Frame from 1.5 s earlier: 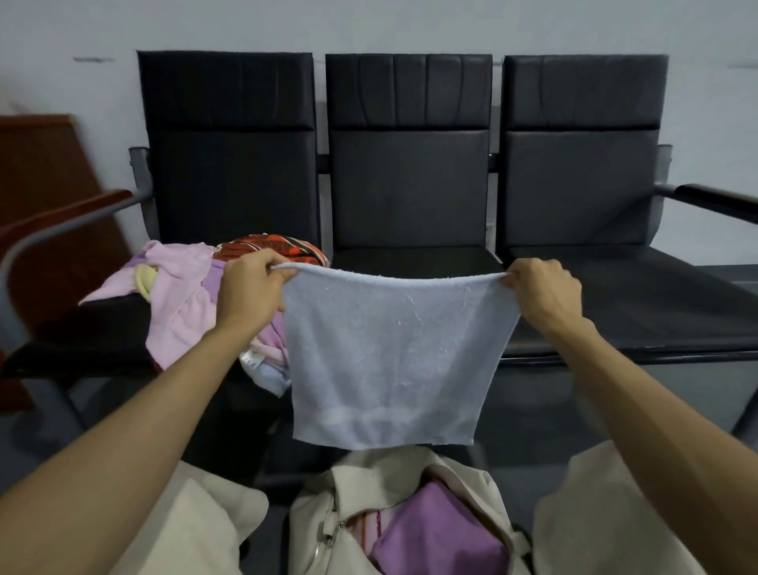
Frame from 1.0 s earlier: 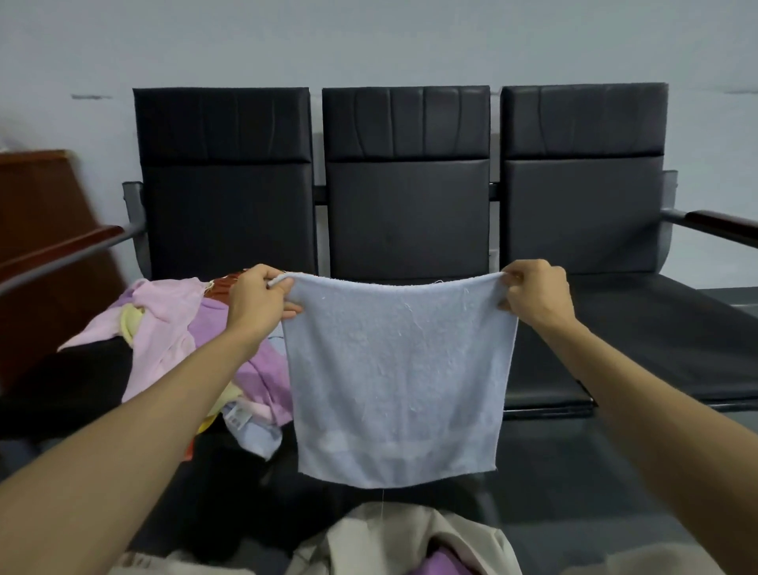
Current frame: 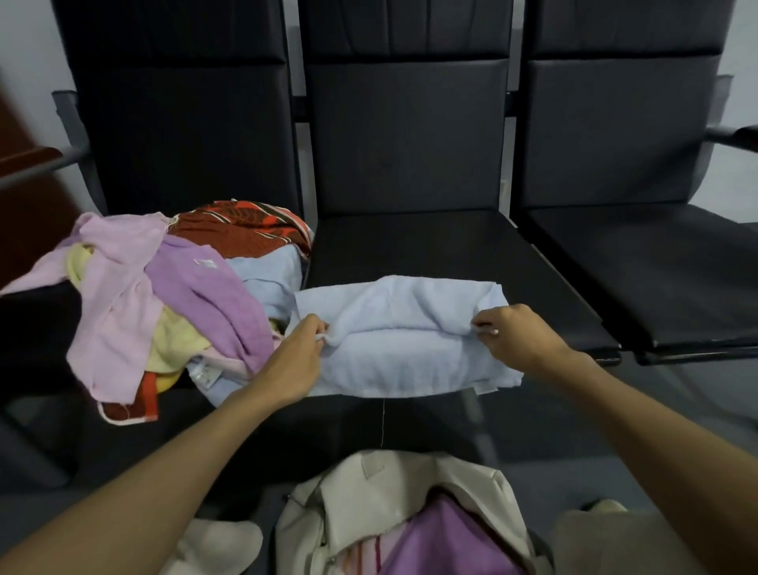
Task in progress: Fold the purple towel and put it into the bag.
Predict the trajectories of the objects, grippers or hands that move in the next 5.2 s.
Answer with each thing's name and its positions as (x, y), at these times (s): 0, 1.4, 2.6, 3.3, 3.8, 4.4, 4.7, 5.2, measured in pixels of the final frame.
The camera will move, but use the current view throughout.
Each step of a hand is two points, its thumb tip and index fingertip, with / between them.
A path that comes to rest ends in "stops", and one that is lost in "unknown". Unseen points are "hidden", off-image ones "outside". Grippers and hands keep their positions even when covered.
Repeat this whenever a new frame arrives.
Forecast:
light blue towel: (403, 336) (402, 319) (360, 335) (395, 335) (385, 349) (443, 482) (427, 572) (425, 546)
cream zippered bag: (405, 517) (405, 517) (405, 517) (405, 517) (405, 517) (405, 517) (405, 517) outside
left hand: (320, 334)/(326, 336) (302, 326)/(292, 314) (290, 261)/(297, 271) (424, 309)/(433, 310) (354, 355)/(318, 273) (368, 483)/(388, 457) (369, 546)/(371, 532) outside
right hand: (484, 327)/(470, 327) (505, 327)/(517, 345) (436, 316)/(440, 323) (444, 290)/(430, 319) (387, 304)/(375, 303) (448, 427)/(455, 435) (437, 515)/(437, 503) outside/(372, 571)

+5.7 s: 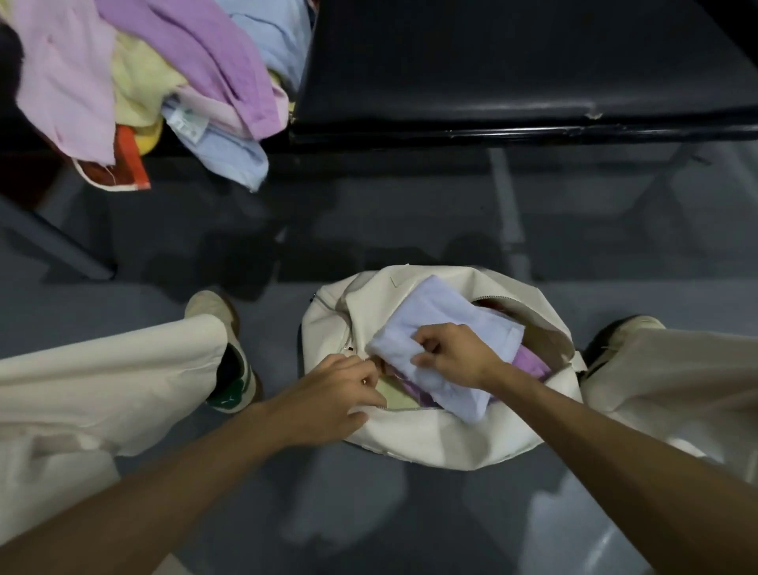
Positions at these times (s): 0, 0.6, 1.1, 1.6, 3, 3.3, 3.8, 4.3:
light blue towel: (448, 338) (432, 360) (426, 365) (427, 368) (436, 399) (431, 388) (447, 336) (418, 350)
left hand: (361, 416)/(377, 410) (387, 422)/(390, 429) (436, 428)/(448, 429) (443, 439)/(439, 447) (384, 347)/(388, 318) (366, 331)/(373, 320) (346, 314)/(352, 315) (374, 291)/(385, 278)
right hand: (409, 353)/(411, 351) (400, 417)/(390, 426) (454, 410)/(458, 410) (452, 409)/(440, 416) (410, 363)/(408, 335) (410, 357)/(407, 343) (389, 348)/(382, 329) (445, 330)/(426, 326)

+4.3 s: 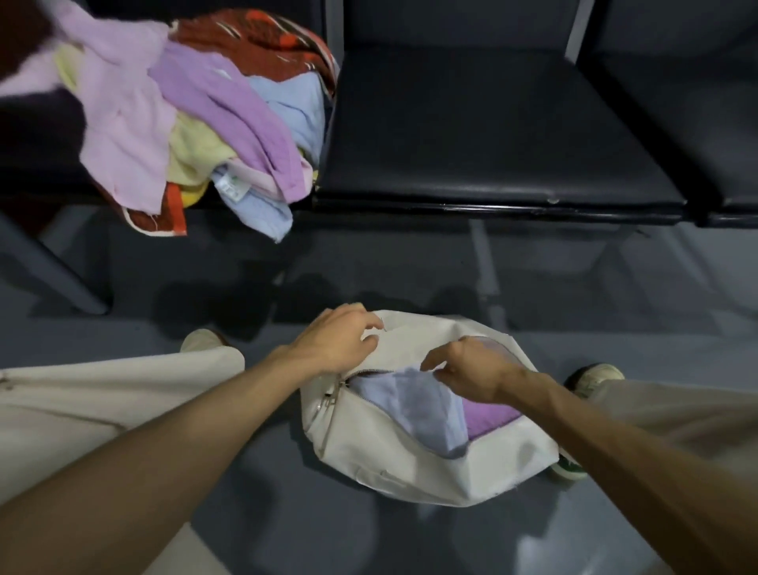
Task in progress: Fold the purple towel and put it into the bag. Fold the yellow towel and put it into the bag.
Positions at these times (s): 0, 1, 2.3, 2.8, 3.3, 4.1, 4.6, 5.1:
light pink towel: (124, 113) (124, 113) (70, 74) (54, 49) (35, 35) (324, 96) (361, 144) (299, 114)
cream zippered bag: (429, 409) (404, 351) stops
left hand: (376, 332)/(384, 321) (151, 137)/(172, 128) (125, 157)/(129, 168) (32, 91)/(36, 75) (66, 59)/(92, 43) (287, 110)/(268, 106) (370, 146)/(350, 125) (297, 152)/(294, 142)
right hand: (437, 369)/(419, 365) (247, 155)/(263, 143) (185, 143)/(181, 137) (179, 133)/(168, 129) (132, 64)/(134, 76) (490, 75)/(480, 86) (516, 172)/(505, 182) (379, 167)/(383, 179)

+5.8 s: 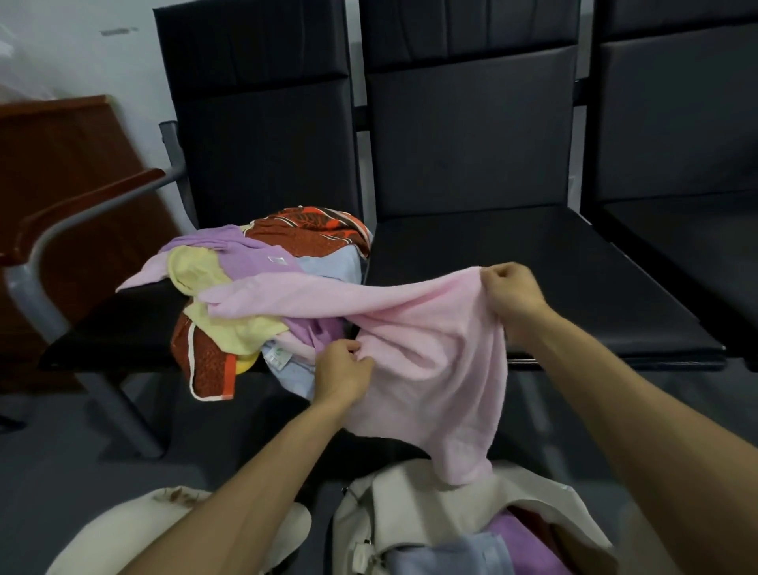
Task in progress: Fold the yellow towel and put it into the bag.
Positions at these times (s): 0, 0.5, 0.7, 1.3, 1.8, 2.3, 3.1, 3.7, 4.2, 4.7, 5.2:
light pink towel: (409, 338) (412, 379) (427, 382) (445, 392) (460, 434) (439, 383) (451, 351) (456, 349) (461, 285) (471, 318) (462, 307)
left hand: (364, 361)/(361, 345) (366, 372)/(374, 372) (370, 356)/(377, 347) (309, 310)/(314, 317) (336, 311)/(337, 303) (283, 282)/(275, 261) (288, 228)/(294, 220) (275, 181)/(283, 193) (330, 185)/(335, 187) (365, 249)/(369, 253) (377, 301)/(380, 303)
right hand: (487, 280)/(482, 290) (498, 353)/(504, 364) (504, 344)/(508, 360) (569, 272)/(554, 290) (590, 332)/(590, 308) (614, 302)/(598, 287) (701, 233)/(660, 211) (695, 205)/(654, 194) (625, 175)/(594, 173) (583, 248)/(566, 247) (567, 297)/(545, 302)

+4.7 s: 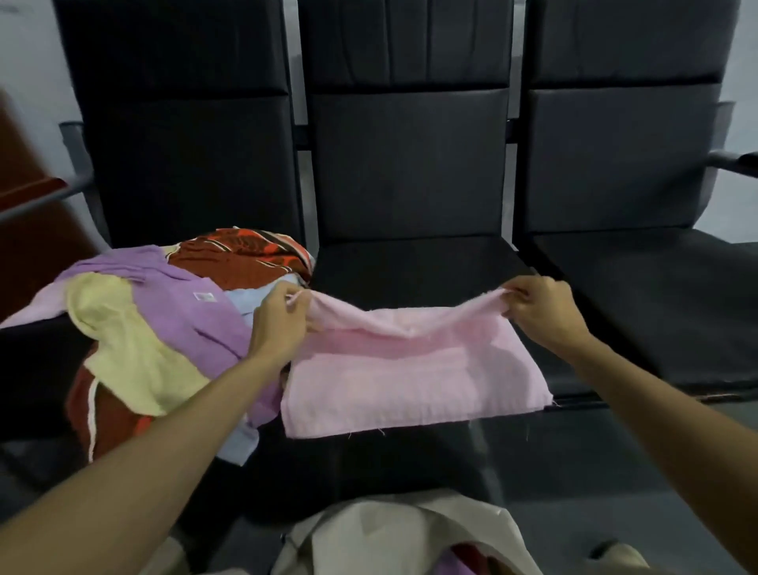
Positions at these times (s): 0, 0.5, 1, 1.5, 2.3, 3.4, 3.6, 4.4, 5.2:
light pink towel: (412, 368) (404, 350) (404, 351) (403, 351) (392, 371) (431, 376) (430, 380) (454, 488) outside
cream zippered bag: (409, 536) (409, 536) (409, 536) (409, 536) (409, 536) (409, 536) (409, 536) (409, 536) outside
left hand: (302, 294)/(307, 301) (317, 345)/(320, 347) (291, 335)/(295, 342) (303, 358)/(290, 367) (282, 336)/(284, 337) (436, 360)/(446, 344) (390, 360)/(400, 342) (386, 501)/(379, 496) (397, 556)/(415, 554)
right hand: (514, 297)/(500, 294) (501, 340)/(481, 343) (524, 336)/(514, 333) (518, 353)/(522, 357) (482, 358)/(489, 362) (463, 336)/(459, 360) (457, 359)/(456, 355) (470, 468)/(467, 459) outside

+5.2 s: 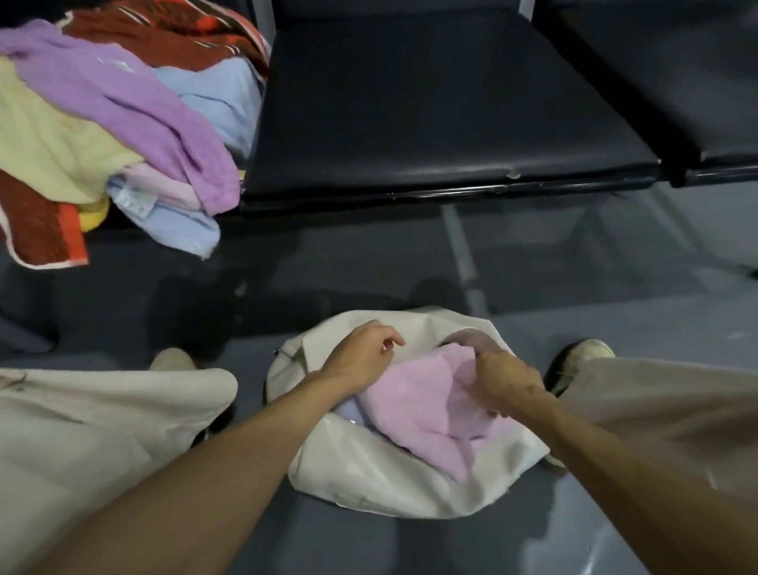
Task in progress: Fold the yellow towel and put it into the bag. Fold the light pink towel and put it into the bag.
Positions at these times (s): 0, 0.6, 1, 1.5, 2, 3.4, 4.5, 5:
light pink towel: (429, 405) (431, 394) (423, 365) (436, 362) (443, 370) stops
purple towel: (130, 107) (130, 107) (130, 107) (130, 107) (130, 107) (174, 93) (347, 206) (327, 218)
cream zippered bag: (405, 415) (412, 413) (416, 408) (406, 411) (387, 360) stops
left hand: (385, 347)/(402, 345) (438, 286)/(439, 286) (440, 271)/(438, 263) (443, 299)/(437, 291) (402, 276)/(412, 272) (91, 104)/(99, 89) (314, 172)/(312, 143) (300, 194)/(310, 170)
right hand: (476, 374)/(459, 365) (465, 384)/(466, 366) (426, 358)/(435, 339) (416, 382)/(424, 353) (463, 322)/(447, 319) (237, 46)/(223, 67) (423, 211)/(425, 217) (316, 146)/(319, 159)

